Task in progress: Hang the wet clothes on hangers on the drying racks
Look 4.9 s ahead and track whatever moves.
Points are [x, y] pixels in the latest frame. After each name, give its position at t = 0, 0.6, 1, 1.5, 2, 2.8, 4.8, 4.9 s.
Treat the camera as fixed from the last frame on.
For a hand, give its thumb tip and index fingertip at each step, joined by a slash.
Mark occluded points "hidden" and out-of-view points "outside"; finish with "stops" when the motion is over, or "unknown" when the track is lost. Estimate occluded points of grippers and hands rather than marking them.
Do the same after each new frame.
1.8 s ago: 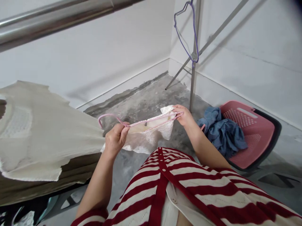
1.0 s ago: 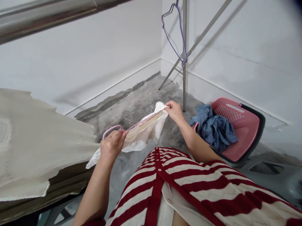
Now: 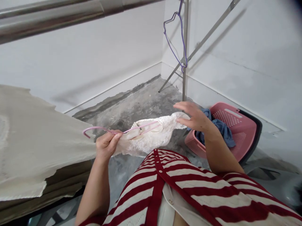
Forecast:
white lace top: [146, 135] [145, 130] [145, 128] [148, 130] [141, 132] [133, 148] [102, 120] [102, 120]
pink hanger: [130, 131] [135, 118] [145, 111] [144, 109] [122, 120] [99, 132] hidden hidden
blue checked shirt: [222, 132] [222, 132] [222, 132] [222, 132] [222, 132] [222, 132] hidden [206, 130]
left hand: [121, 133]/[123, 135] [115, 135]/[110, 123] [89, 133]/[92, 133] [89, 127]/[90, 123] [114, 125]/[115, 124] [100, 126]/[102, 121] [158, 145]/[158, 145] [163, 143]/[162, 143]
right hand: [176, 118]/[173, 110] [171, 115]/[171, 117] [181, 111]/[182, 112] [178, 111]/[178, 112] [177, 111]/[175, 109] [129, 142]/[130, 140] unknown

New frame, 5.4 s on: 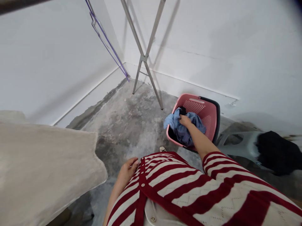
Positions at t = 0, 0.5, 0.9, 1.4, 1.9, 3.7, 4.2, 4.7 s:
blue checked shirt: [183, 127] [195, 125] [189, 113] [144, 84] hidden [72, 163] [78, 177] [81, 172]
left hand: [137, 162]/[138, 160] [135, 161]/[137, 159] [142, 159]/[144, 150] [163, 146]/[156, 129] [73, 181]/[79, 170] [122, 148]/[107, 135] [68, 144]/[84, 137] [53, 131]/[64, 130]
right hand: [179, 120]/[178, 118] [220, 95]/[216, 96] [256, 20]/[254, 22] unknown

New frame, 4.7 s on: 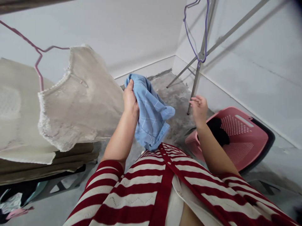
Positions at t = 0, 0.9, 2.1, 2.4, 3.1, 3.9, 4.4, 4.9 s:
blue checked shirt: [150, 113] [146, 110] [153, 120] [159, 116] [158, 119] [143, 140] [145, 130] [147, 115]
purple hanger: [197, 28] [197, 28] [197, 28] [197, 28] [197, 28] [200, 13] [188, 103] [192, 114]
left hand: [131, 79]/[137, 82] [125, 84]/[131, 86] [145, 120]/[142, 117] [137, 109]/[139, 105] [139, 107]/[141, 100] [135, 124]/[139, 116] [134, 102]/[134, 98] [138, 90]/[137, 90]
right hand: [191, 101]/[193, 95] [165, 114]/[161, 110] [152, 93]/[148, 99] [189, 88]/[178, 94] [188, 106]/[187, 115] [224, 20]/[219, 30] [191, 103]/[191, 98] [200, 123]/[195, 118]

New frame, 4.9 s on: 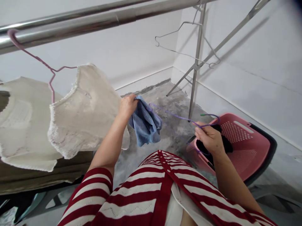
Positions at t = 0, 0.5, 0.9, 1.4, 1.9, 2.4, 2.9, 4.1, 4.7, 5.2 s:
blue checked shirt: [145, 122] [148, 122] [152, 121] [162, 135] [151, 132] [151, 127] [155, 121] [162, 128] [165, 124] [164, 127]
purple hanger: [186, 121] [165, 126] [176, 124] [181, 123] [175, 116] [149, 111] [134, 107] [160, 113] [188, 100] [165, 108]
left hand: [136, 100]/[135, 99] [144, 104]/[143, 105] [158, 132]/[159, 126] [166, 125]/[162, 124] [152, 118]/[149, 118] [129, 118]/[129, 116] [121, 119]/[123, 116] [141, 122]/[143, 119] [120, 118]/[122, 120] [145, 114]/[146, 109]
right hand: [194, 129]/[190, 124] [164, 125]/[162, 123] [174, 124]/[169, 124] [180, 125]/[178, 129] [189, 129]/[187, 124] [188, 109]/[188, 109] [187, 117]/[189, 111] [182, 114]/[178, 115] [199, 108]/[192, 108] [183, 111]/[179, 114]

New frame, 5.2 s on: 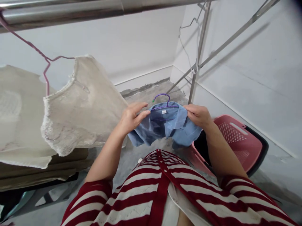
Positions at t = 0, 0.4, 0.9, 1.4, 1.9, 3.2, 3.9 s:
blue checked shirt: [164, 126] [157, 124] [155, 126] [160, 125] [182, 119] [135, 92] [134, 88]
purple hanger: [167, 107] [157, 103] [142, 104] [166, 98] [190, 88] [121, 29] [121, 32]
left hand: [147, 112]/[148, 107] [151, 105]/[153, 102] [138, 105]/[140, 102] [158, 99]/[160, 97] [123, 102]/[126, 97] [129, 144]/[130, 144] [154, 146]/[154, 147]
right hand: [185, 111]/[180, 113] [189, 113]/[187, 105] [207, 112]/[205, 113] [193, 112]/[189, 112] [214, 101]/[212, 100] [130, 62]/[137, 67] [181, 126]/[180, 127]

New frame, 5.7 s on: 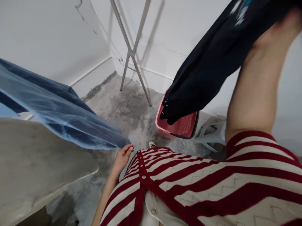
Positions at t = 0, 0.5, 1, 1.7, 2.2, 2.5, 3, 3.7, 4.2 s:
dark navy shirt: hidden hidden hidden outside [109, 159] [107, 159] [117, 166] [98, 161] [110, 160]
white wire hanger: [97, 31] [97, 31] [97, 31] [97, 31] [97, 31] [97, 31] [97, 12] [154, 134] [155, 133]
left hand: [134, 147]/[133, 146] [115, 156]/[118, 152] [85, 177]/[31, 145] [86, 141]/[89, 129] [110, 158]/[112, 152] [109, 164]/[113, 152] [121, 158]/[125, 147] [108, 122]/[108, 116] [125, 153]/[121, 140]

